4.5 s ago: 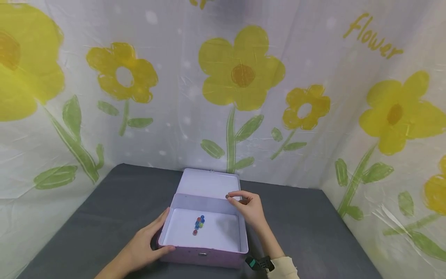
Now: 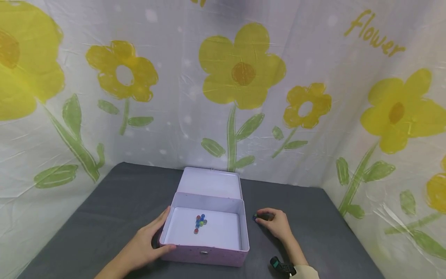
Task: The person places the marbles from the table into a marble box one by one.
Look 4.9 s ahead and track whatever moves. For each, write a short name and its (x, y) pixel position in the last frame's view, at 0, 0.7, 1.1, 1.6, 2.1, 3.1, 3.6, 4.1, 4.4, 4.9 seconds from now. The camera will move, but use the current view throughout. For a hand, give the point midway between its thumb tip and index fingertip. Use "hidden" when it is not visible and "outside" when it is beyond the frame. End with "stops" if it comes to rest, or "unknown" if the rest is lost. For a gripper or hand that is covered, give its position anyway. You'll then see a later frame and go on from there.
green glass marble: (256, 215) (252, 212) (251, 212) (251, 211) (252, 210) (257, 195) (235, 197) (216, 197) (209, 199) (208, 219)
right hand: (252, 216) (249, 215) (248, 211) (247, 210) (249, 209) (253, 195) (232, 196) (213, 196) (206, 200) (205, 217)

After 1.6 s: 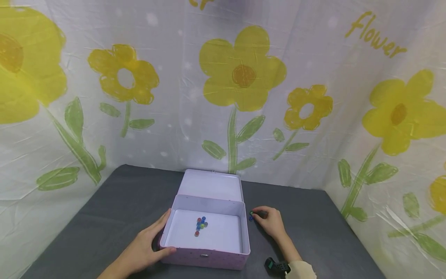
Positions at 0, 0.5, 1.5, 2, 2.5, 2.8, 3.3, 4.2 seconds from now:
green glass marble: (252, 213) (253, 212) (258, 197) (235, 199) (216, 199) (209, 202) (208, 221) (201, 234)
right hand: (248, 213) (250, 211) (254, 197) (233, 198) (213, 198) (206, 202) (206, 219) (212, 214)

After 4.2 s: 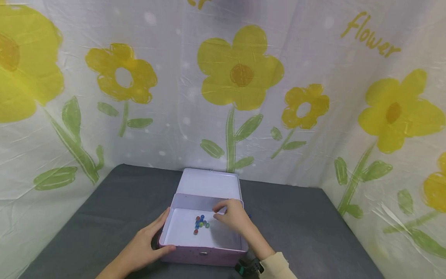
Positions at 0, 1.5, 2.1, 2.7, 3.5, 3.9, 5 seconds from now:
blue glass marble: hidden (249, 216) (249, 217) (249, 217) (250, 201) (251, 200) (216, 195)
right hand: (210, 213) (245, 216) (246, 215) (246, 216) (246, 201) (246, 200) (213, 196)

